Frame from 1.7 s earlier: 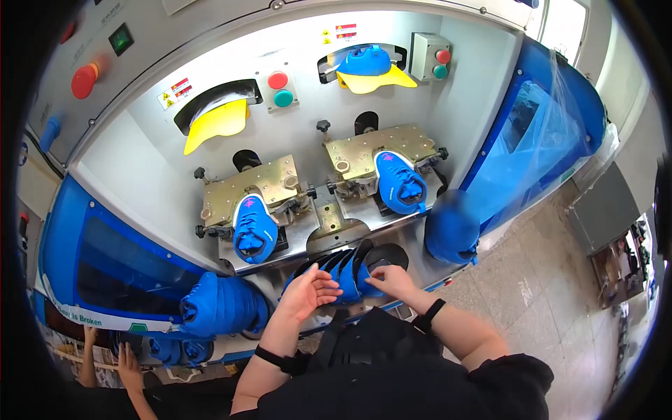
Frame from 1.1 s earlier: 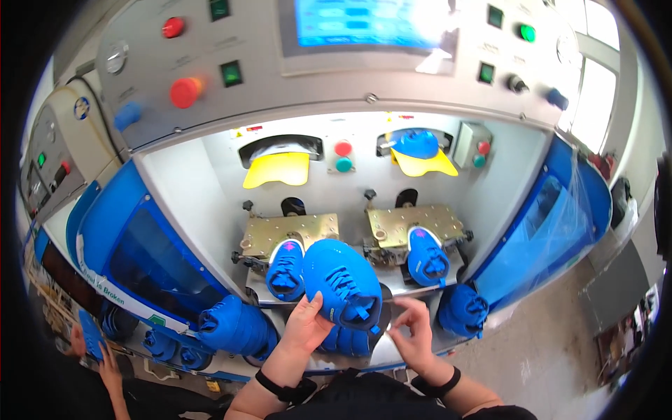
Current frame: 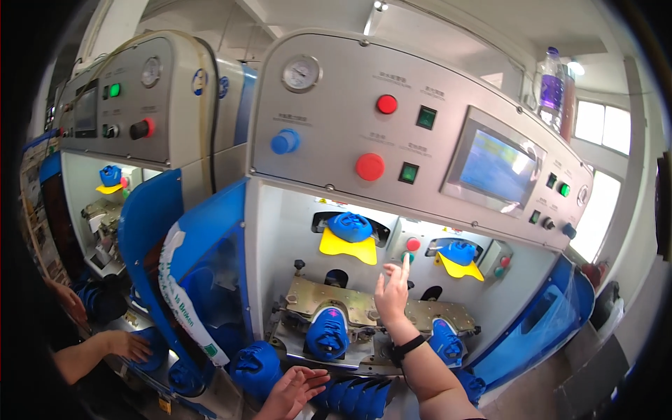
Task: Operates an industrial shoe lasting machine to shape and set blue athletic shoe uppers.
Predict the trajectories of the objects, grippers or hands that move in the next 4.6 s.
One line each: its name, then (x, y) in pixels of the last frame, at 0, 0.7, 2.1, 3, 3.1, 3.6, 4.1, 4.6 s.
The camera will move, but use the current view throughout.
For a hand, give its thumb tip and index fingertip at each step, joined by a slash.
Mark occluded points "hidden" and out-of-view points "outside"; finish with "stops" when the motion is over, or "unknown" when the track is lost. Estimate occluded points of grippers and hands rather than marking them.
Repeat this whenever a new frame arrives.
blue shoe upper: (445, 342) (445, 342) (286, 346) (258, 356) stops
blue shoe upper: (458, 252) (458, 252) (458, 252) (458, 252) (458, 252) (458, 251) (466, 326) (453, 337)
left hand: (300, 374)/(314, 374) (335, 377)/(346, 386) (303, 377)/(268, 365) (264, 374)/(252, 356) (266, 375)/(251, 358) (350, 399)/(342, 389) (418, 378)/(420, 377) (434, 355)/(436, 357)
right hand: (381, 277)/(387, 266) (406, 363)/(413, 354) (413, 405)/(419, 400) (331, 393)/(329, 387) (355, 371)/(355, 363) (462, 252)/(467, 248) (452, 358)/(464, 347) (450, 350)/(454, 338)

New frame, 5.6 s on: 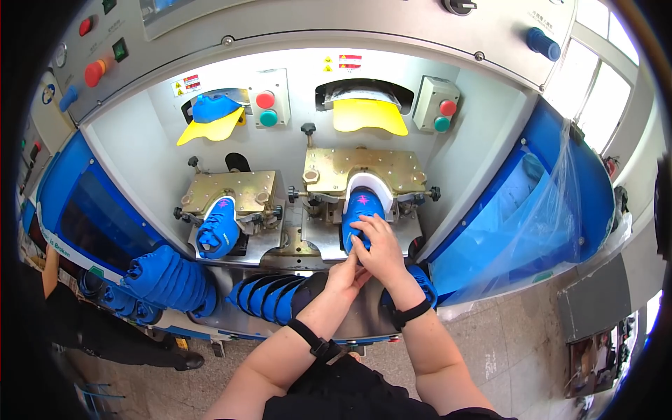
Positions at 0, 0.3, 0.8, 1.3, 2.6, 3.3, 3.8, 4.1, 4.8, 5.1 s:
blue shoe upper: (306, 295) (306, 295) (306, 295) (309, 290) (361, 117) (369, 98) stops
left hand: (355, 243)/(363, 251) (356, 243)/(363, 253) (353, 249)/(365, 261) (294, 277)/(305, 288) (262, 277)/(271, 265) (231, 290)/(242, 283) (235, 274)/(245, 277) (200, 250)/(216, 249) (222, 248)/(230, 249) (223, 248)/(231, 249)
right hand: (355, 239)/(356, 225) (354, 232)/(357, 216) (356, 234)/(355, 218) (334, 274)/(333, 260) (372, 162)/(378, 146) (420, 149)/(421, 138) (312, 243)/(306, 233) (228, 273)/(217, 257) (232, 278)/(224, 253) (232, 281)/(224, 254)

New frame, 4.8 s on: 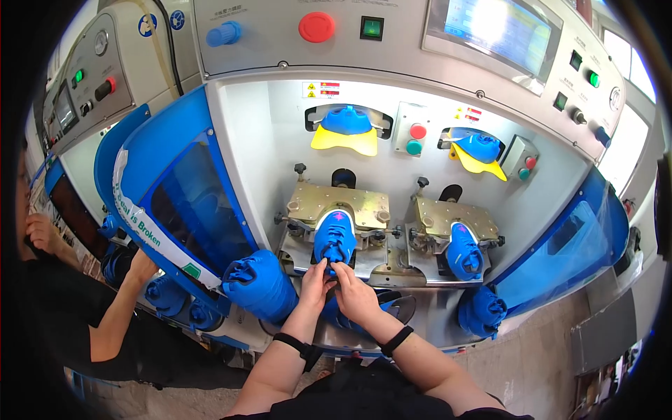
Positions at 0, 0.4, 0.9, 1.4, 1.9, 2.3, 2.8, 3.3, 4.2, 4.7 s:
blue shoe upper: (334, 239) (335, 241) (335, 241) (334, 241) (333, 241) (333, 241) (328, 272) (391, 297) (494, 303) (489, 307)
left hand: (323, 260)/(327, 262) (324, 260)/(328, 262) (320, 259)/(326, 262) (304, 261)/(321, 263) (305, 263)/(322, 264) (305, 263)/(322, 263) (307, 289)/(320, 281) (361, 269)/(372, 265) (434, 292)/(438, 294) (395, 289)/(400, 292)
right hand: (339, 290)/(337, 264) (339, 293)/(338, 266) (338, 288)/(336, 263) (340, 297)/(337, 267) (340, 297)/(337, 267) (341, 297)/(339, 266) (344, 319)/(343, 306) (411, 341)/(408, 332) (500, 323)/(504, 317) (496, 312)/(510, 296)

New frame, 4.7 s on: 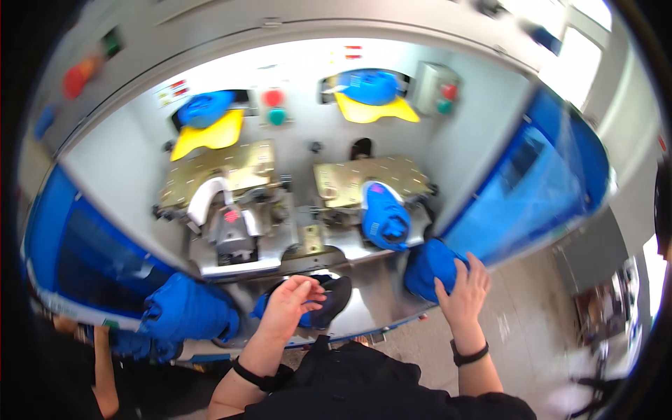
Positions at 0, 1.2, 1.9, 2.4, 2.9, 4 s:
blue shoe upper: (205, 108) (231, 250) (234, 236) (234, 236) (232, 235) (234, 243)
left hand: (306, 283)/(315, 284) (234, 284)/(246, 273) (231, 259)/(245, 254) (230, 256)/(246, 253) (228, 260)/(244, 256) (250, 285)/(270, 296)
right hand: (444, 280)/(458, 261) (248, 298)/(243, 289) (227, 262)/(223, 244) (229, 258)/(225, 242) (223, 263)/(226, 239) (309, 289)/(324, 297)

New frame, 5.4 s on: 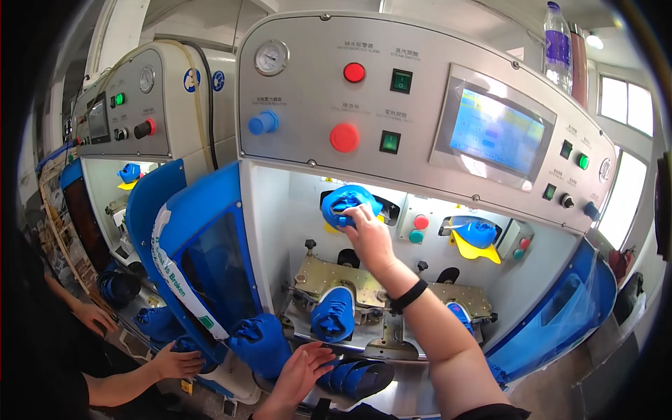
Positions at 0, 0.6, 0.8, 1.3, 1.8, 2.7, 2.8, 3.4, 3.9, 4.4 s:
blue shoe upper: (460, 317) (460, 317) (460, 317) (460, 317) (459, 328) (271, 337) (247, 325) (253, 332) stops
blue shoe upper: (475, 232) (475, 232) (475, 232) (475, 232) (475, 232) (475, 232) (475, 232) (475, 232) (483, 234) (464, 332)
left hand: (302, 349)/(319, 344) (298, 352)/(315, 350) (306, 351)/(320, 349) (355, 366)/(363, 366) (394, 378)/(394, 381) (340, 374)/(338, 369) (324, 376)/(324, 373) (320, 378)/(316, 377) (387, 384)/(383, 385) (440, 361)/(441, 359)
right hand: (342, 228)/(348, 215) (369, 233)/(377, 219) (396, 264)/(400, 252) (399, 342)/(401, 335) (455, 355)/(466, 346) (279, 351)/(282, 327) (246, 337)/(250, 314) (275, 345)/(283, 310) (489, 240)/(494, 231) (455, 366)/(462, 358)

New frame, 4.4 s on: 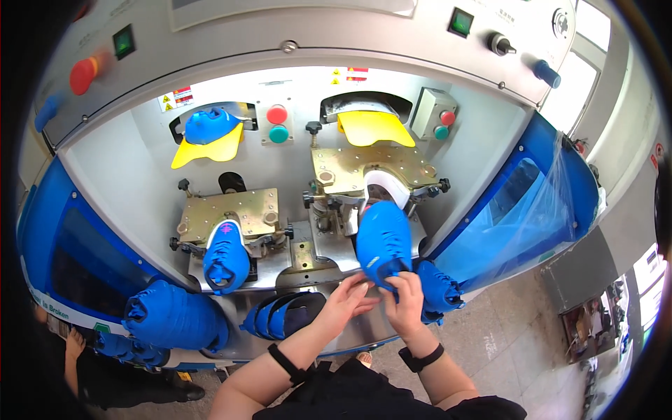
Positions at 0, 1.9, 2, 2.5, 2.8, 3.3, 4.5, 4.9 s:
blue shoe upper: (383, 244) (372, 229) (372, 228) (365, 231) (377, 235) stops
blue shoe upper: (301, 313) (301, 313) (301, 313) (301, 313) (289, 312) (268, 310) (375, 129) (369, 106)
left hand: (364, 285)/(368, 279) (367, 254)/(370, 266) (368, 254)/(371, 266) (370, 261)/(377, 273) (303, 278)/(312, 290) (253, 304)/(278, 319) (244, 300)/(257, 300) (232, 318)/(246, 316)
right hand: (385, 288)/(389, 279) (372, 244)/(368, 226) (372, 244)/(368, 226) (375, 242)/(370, 224) (321, 294)/(307, 286) (297, 299)/(280, 289) (388, 163)/(402, 144) (419, 133)/(424, 120)

